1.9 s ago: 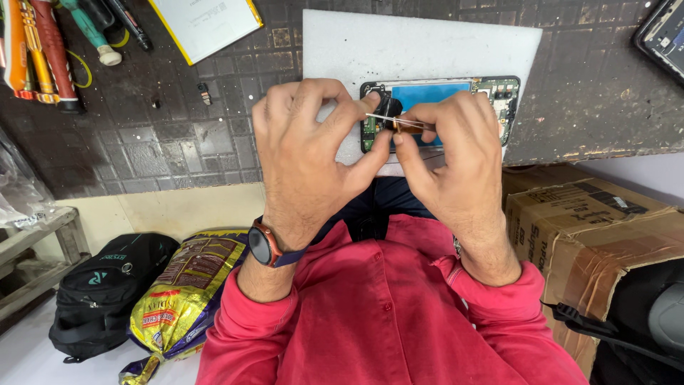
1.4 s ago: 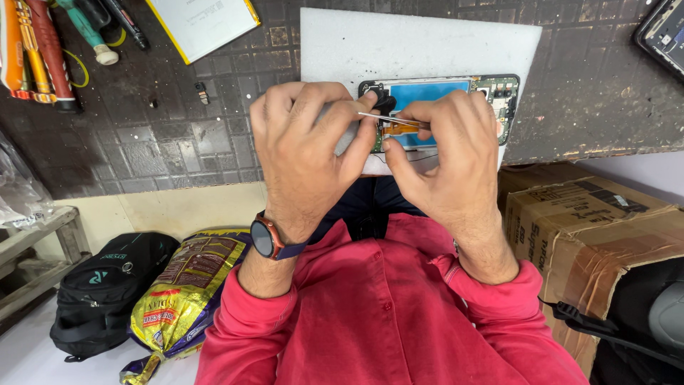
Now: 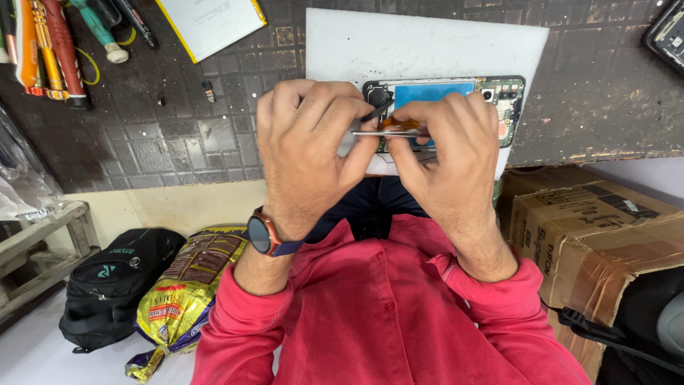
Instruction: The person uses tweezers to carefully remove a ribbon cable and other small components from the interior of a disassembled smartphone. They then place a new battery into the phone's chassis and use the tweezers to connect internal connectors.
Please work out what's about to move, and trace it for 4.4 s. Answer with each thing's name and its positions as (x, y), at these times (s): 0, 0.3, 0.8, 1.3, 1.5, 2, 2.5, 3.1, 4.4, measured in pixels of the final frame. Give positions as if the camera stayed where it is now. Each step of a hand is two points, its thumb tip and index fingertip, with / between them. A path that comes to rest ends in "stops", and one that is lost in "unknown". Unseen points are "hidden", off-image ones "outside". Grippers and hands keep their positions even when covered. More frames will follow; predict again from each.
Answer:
metal tweezers: (389, 134) (385, 144) (374, 166) (372, 171) (375, 174) (360, 170) hidden hidden (370, 197)
orange ribbon cable: (404, 125) (398, 125) (427, 119) (425, 120) (426, 123) (425, 123) (427, 121) (429, 121) (421, 119)
left hand: (371, 123)/(365, 111) (371, 105)/(357, 105) (370, 95)/(357, 79) (378, 96)/(366, 77) (385, 100)/(367, 80) (384, 97)/(366, 78) (387, 96)/(370, 74) (388, 95)/(372, 73) (356, 76)/(363, 93)
right hand: (393, 131)/(403, 122) (399, 138)/(399, 126) (404, 152)/(379, 122) (404, 156)/(379, 119) (403, 158)/(380, 119) (407, 153)/(376, 124) (400, 167)/(378, 122) (389, 164)/(381, 119) (378, 178)/(385, 143)

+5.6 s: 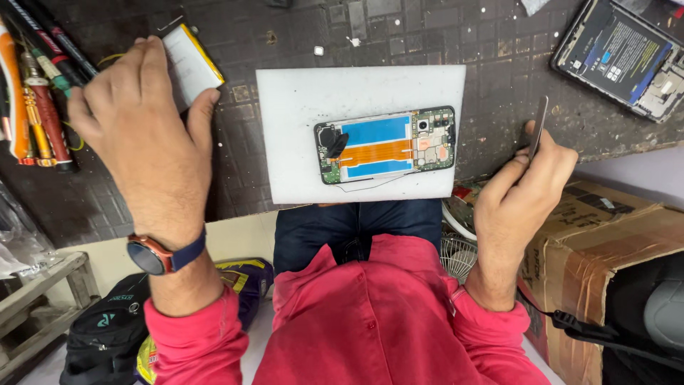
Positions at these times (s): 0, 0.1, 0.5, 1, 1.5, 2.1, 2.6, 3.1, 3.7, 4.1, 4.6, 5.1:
metal tweezers: (539, 126) (543, 130) (555, 135) (523, 139) (488, 144) (415, 147) (444, 139) (473, 173) (383, 188) (402, 187) (392, 194) (469, 199)
white battery with yellow edges: (189, 66) (192, 60) (149, 63) (394, 236) (416, 151) (376, 146) (376, 145) (377, 142) (373, 140) (376, 139) (370, 141) (374, 134)
left hand: (210, 99)/(150, 51) (205, 96)/(154, 50) (117, 72)/(112, 47) (395, 238)/(392, 208) (324, 166)/(307, 113) (321, 177)/(314, 116) (321, 176)/(321, 122) (352, 174)/(361, 144) (349, 171)/(363, 147) (352, 170)/(365, 145) (350, 173)/(351, 147) (193, 143)/(169, 145)
right hand: (526, 158)/(531, 131) (529, 161)/(533, 131) (529, 162)/(541, 135) (395, 247)/(408, 228) (429, 166)/(450, 155) (395, 159)/(417, 152) (392, 161)/(436, 142) (451, 176)/(460, 162) (389, 201)/(394, 157) (404, 197)/(410, 152) (396, 201)/(409, 157) (467, 192)/(480, 176)

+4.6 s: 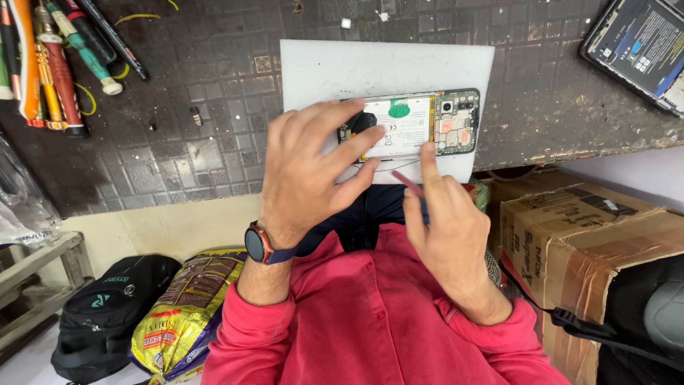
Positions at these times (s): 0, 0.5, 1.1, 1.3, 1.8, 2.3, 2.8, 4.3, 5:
metal tweezers: (410, 184) (487, 192) (533, 202) (512, 232) (475, 262) (500, 231) hidden hidden hidden
small black camera module: (196, 115) (197, 114) (292, 154) (325, 168) (431, 222) (449, 200) (475, 119) stops
left hand: (372, 159)/(377, 132) (209, 121)/(184, 121) (192, 120)/(195, 127) (309, 178)/(311, 178) (420, 227)/(417, 224) (426, 205)/(421, 191) (453, 158)/(461, 130) (448, 149)/(472, 118) (449, 151)/(472, 115)
right hand: (414, 191)/(431, 146) (485, 185)/(500, 170) (507, 183)/(523, 176) (470, 208)/(491, 191) (425, 233)/(443, 215) (450, 199)/(467, 186) (483, 130)/(494, 110) (482, 142)/(486, 124) (485, 148)/(487, 130)

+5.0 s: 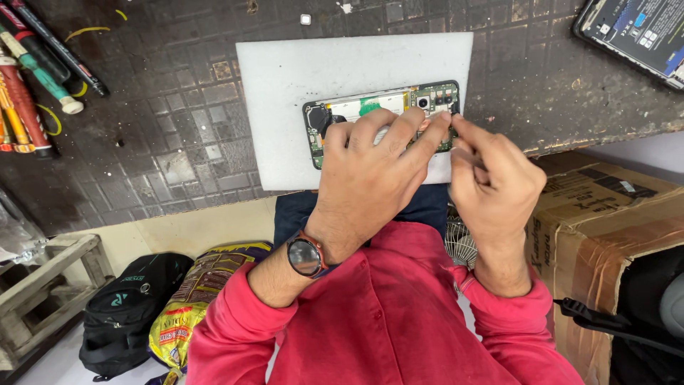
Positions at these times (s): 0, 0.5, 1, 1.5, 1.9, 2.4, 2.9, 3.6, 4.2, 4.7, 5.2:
metal tweezers: hidden (526, 147) (539, 137) (546, 143) (548, 147) (533, 167) (507, 171) (507, 161) (511, 105) (510, 96) (504, 82)
small square silver component: (306, 19) (306, 19) (306, 19) (306, 19) (308, 14) (374, 94) (446, 181) (451, 167) (465, 113) (464, 111) (458, 109)
left hand: (424, 151)/(443, 112) (422, 159)/(442, 112) (421, 162)/(435, 111) (294, 40)/outside (301, 27)/(289, 11) (391, 147)/(394, 136) (421, 207)/(421, 195) (428, 192)/(424, 179) (381, 140)/(369, 120) (381, 139)/(371, 116) (381, 137)/(372, 114)
right hand: (467, 144)/(467, 124) (498, 129)/(491, 121) (508, 125)/(498, 126) (514, 125)/(504, 126) (518, 116)/(508, 120) (492, 153)/(495, 151) (452, 185)/(453, 184) (460, 164)/(461, 165) (475, 111)/(478, 122) (474, 109)/(477, 119) (469, 107)/(477, 116)

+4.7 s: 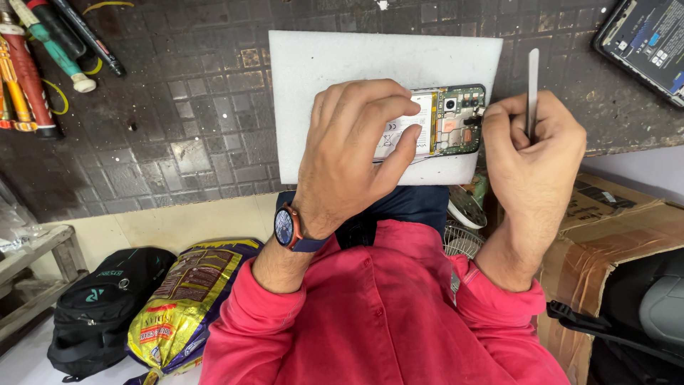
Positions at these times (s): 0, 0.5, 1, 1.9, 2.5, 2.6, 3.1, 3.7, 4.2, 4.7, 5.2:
metal tweezers: (532, 96) (527, 83) (526, 79) (572, 120) (563, 106) (563, 102) (553, 90) (567, 97) (587, 105) (545, 79) (534, 73)
left hand: (412, 129)/(409, 104) (412, 127)/(409, 102) (414, 127)/(409, 99) (421, 134)/(417, 98) (446, 160)/(439, 70) (451, 162)/(453, 65) (457, 154)/(468, 75) (461, 152)/(471, 73) stops
right hand: (496, 107)/(497, 118) (492, 105)/(499, 114) (484, 94)/(493, 100) (539, 118)/(553, 111) (532, 104)/(542, 96) (534, 101)/(543, 95) (532, 88)/(534, 85) (544, 96)/(549, 93) (568, 101)/(571, 98) (485, 98)/(500, 99) (490, 88)/(496, 88)

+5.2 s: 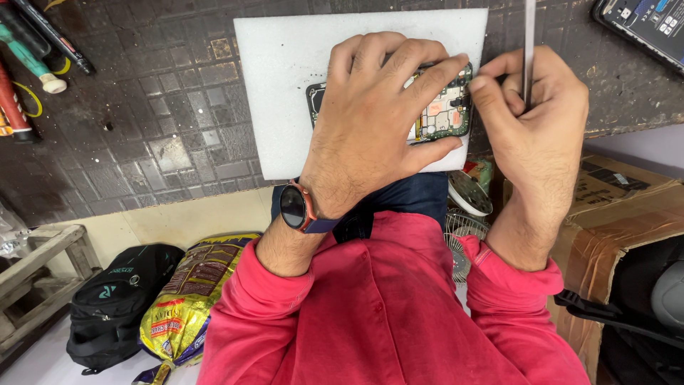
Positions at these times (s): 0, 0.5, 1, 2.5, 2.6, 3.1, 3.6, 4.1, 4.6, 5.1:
metal tweezers: (529, 53) (483, 105) (441, 151) (492, 153) (493, 156) (474, 171) (417, 171) (394, 170) (417, 186) (401, 172)
left hand: (455, 142)/(460, 61) (455, 143)/(460, 68) (445, 141)/(460, 62) (369, 120)/(360, 69) (370, 117)/(361, 69) (371, 118)/(357, 83) (371, 115)/(352, 87) (372, 116)/(354, 87) (372, 114)/(354, 89) (363, 118)/(346, 88)
right hand: (482, 72)/(488, 72) (491, 124)/(482, 115) (457, 161)/(456, 115) (474, 143)/(465, 140) (475, 143)/(465, 134) (461, 148)/(458, 121) (432, 171)/(428, 129) (413, 179)/(432, 127) (415, 184)/(432, 143) (411, 176)/(427, 129)

